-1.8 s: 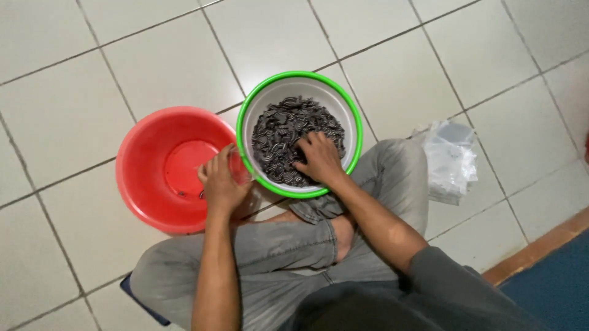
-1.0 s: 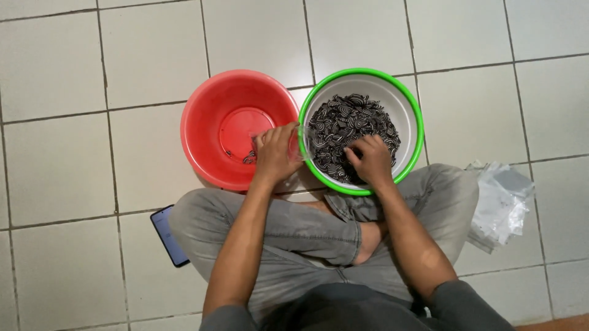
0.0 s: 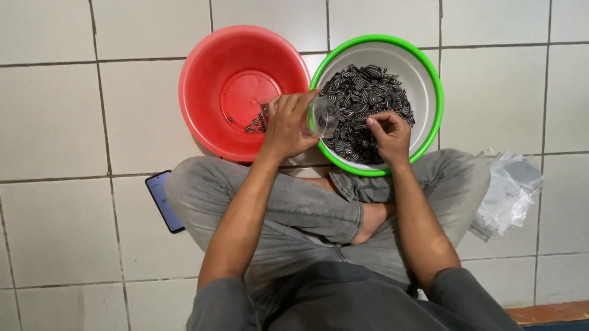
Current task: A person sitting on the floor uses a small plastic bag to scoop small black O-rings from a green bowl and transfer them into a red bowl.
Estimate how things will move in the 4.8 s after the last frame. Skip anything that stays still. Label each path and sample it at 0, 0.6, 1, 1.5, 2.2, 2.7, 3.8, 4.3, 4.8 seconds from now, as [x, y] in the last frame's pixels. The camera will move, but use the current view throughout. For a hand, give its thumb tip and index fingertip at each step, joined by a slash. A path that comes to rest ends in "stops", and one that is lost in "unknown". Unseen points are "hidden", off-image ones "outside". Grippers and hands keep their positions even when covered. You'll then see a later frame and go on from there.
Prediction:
small clear plastic bag: [311, 117] [313, 117] [311, 117] [310, 116] [310, 111] [310, 109] [305, 107] stops
left hand: [319, 137]/[319, 91] [319, 136]/[321, 91] [317, 137]/[319, 90] [317, 136]/[319, 89] [320, 133]/[318, 85] [318, 132]/[317, 84] [313, 127]/[310, 82] [315, 122]/[313, 82] [312, 122]/[311, 80]
right hand: [369, 122]/[371, 121] [362, 131]/[365, 125] [357, 138]/[358, 132] [355, 136]/[359, 134] [364, 120]/[366, 121] [364, 117]/[365, 115] [349, 128]/[350, 121] [348, 125]/[349, 120] [351, 123]/[351, 118]

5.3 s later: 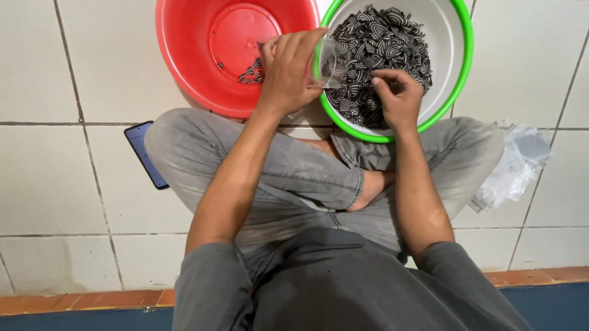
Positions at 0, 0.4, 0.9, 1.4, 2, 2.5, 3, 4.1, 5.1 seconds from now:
left hand: [322, 87]/[325, 30] [322, 88]/[329, 38] [328, 87]/[320, 28] [320, 89]/[321, 29] [323, 86]/[321, 28] [327, 85]/[321, 28] [326, 85]/[319, 30] [325, 89]/[319, 32] [332, 96]/[329, 41]
right hand: [373, 82]/[374, 74] [371, 81]/[372, 65] [365, 99]/[368, 78] [381, 85]/[386, 82] [372, 92]/[376, 83] [361, 100]/[369, 79] [376, 77]/[401, 47] [372, 97]/[375, 90] [391, 80]/[392, 71]

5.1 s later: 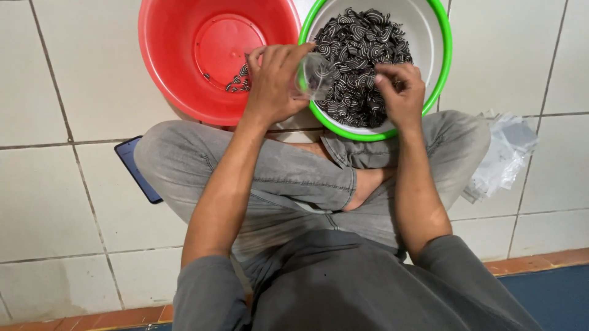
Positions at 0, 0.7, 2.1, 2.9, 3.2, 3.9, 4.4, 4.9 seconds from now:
small clear plastic bag: [299, 74] [299, 71] [303, 77] [302, 72] [300, 69] [300, 74] [223, 51] [210, 71]
left hand: [320, 97]/[313, 44] [319, 93]/[310, 42] [312, 100]/[316, 48] [316, 98]/[314, 42] [320, 91]/[309, 38] [317, 100]/[313, 41] [233, 63]/[183, 4] [187, 91]/[185, 7]
right hand: [377, 79]/[377, 70] [342, 112]/[349, 107] [349, 91]/[352, 79] [347, 106]/[348, 101] [355, 96]/[358, 94] [371, 81]/[370, 69] [407, 75]/[413, 63] [387, 89]/[388, 76]

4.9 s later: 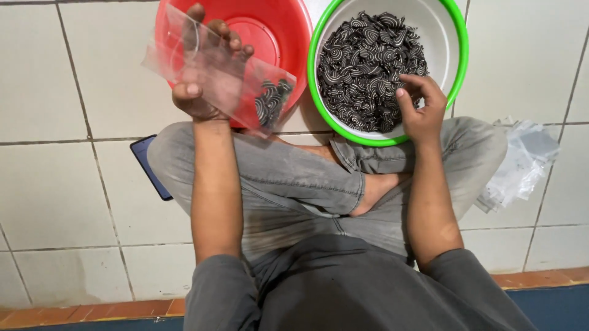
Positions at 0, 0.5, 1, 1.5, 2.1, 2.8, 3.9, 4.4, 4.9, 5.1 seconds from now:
small clear plastic bag: [221, 72] [229, 71] [227, 64] [232, 64] [243, 63] [301, 68] [306, 86] [309, 89] [311, 88] [291, 57]
left hand: [197, 91]/[198, 8] [219, 87]/[222, 7] [219, 84]/[209, 5] [237, 80]/[215, 8] [243, 71]/[225, 12] [326, 90]/[303, 33] [327, 110]/[335, 55] [328, 111]/[341, 59] [329, 111]/[342, 59] [315, 81]/[293, 22]
right hand: [398, 91]/[400, 78] [397, 89]/[399, 76] [396, 90]/[399, 77] [394, 91]/[396, 79] [394, 90]/[393, 81] [355, 105]/[355, 94] [369, 97]/[373, 96] [353, 101]/[357, 96] [370, 91]/[371, 79] [364, 96]/[363, 87]

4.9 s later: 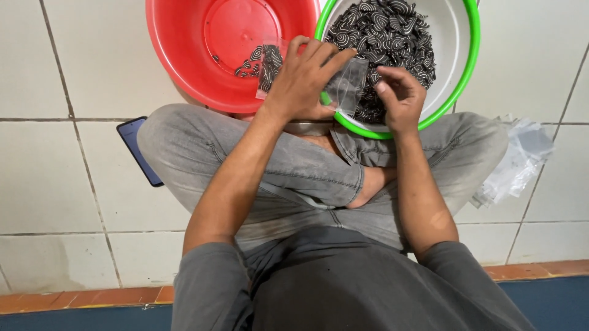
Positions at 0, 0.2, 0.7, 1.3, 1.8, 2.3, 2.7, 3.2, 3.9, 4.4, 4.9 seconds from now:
small clear plastic bag: [318, 78] [299, 44] [304, 44] [307, 45] stops
left hand: [334, 103]/[352, 49] [322, 70]/[304, 4] [317, 65]/[305, 6] [326, 63]/[308, 6] [326, 66]/[307, 6] [321, 65]/[308, 5] [322, 65]/[309, 8] [324, 64]/[308, 10] [324, 66]/[308, 10] [318, 67]/[308, 13] [320, 66]/[310, 12]
right hand: [378, 84]/[380, 71] [370, 89]/[370, 80] [358, 102]/[362, 84] [363, 98]/[364, 87] [392, 69]/[393, 60] [362, 106]/[371, 93] [369, 103]/[371, 97] [393, 76]/[400, 58] [369, 97]/[373, 88] [371, 94]/[374, 86] [372, 90]/[376, 77]

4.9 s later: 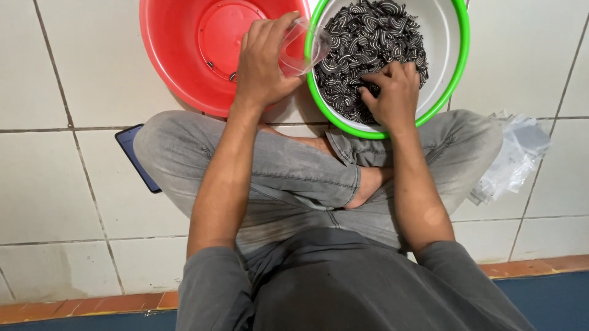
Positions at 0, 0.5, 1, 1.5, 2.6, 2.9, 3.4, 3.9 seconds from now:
small clear plastic bag: [296, 49] [305, 60] [304, 75] [310, 66] [262, 35] [281, 42] [284, 42] [289, 45]
left hand: [309, 67]/[297, 14] [330, 83]/[317, 25] [329, 101]/[333, 40] [330, 91]/[331, 32] [284, 55]/outside [312, 53]/[281, 3] [311, 55]/[282, 3] [316, 61]/[287, 8]
right hand: [363, 89]/[367, 76] [363, 86]/[366, 78] [380, 79]/[383, 77] [378, 85]/[378, 75] [361, 85]/[366, 73] [357, 93]/[360, 79] stops

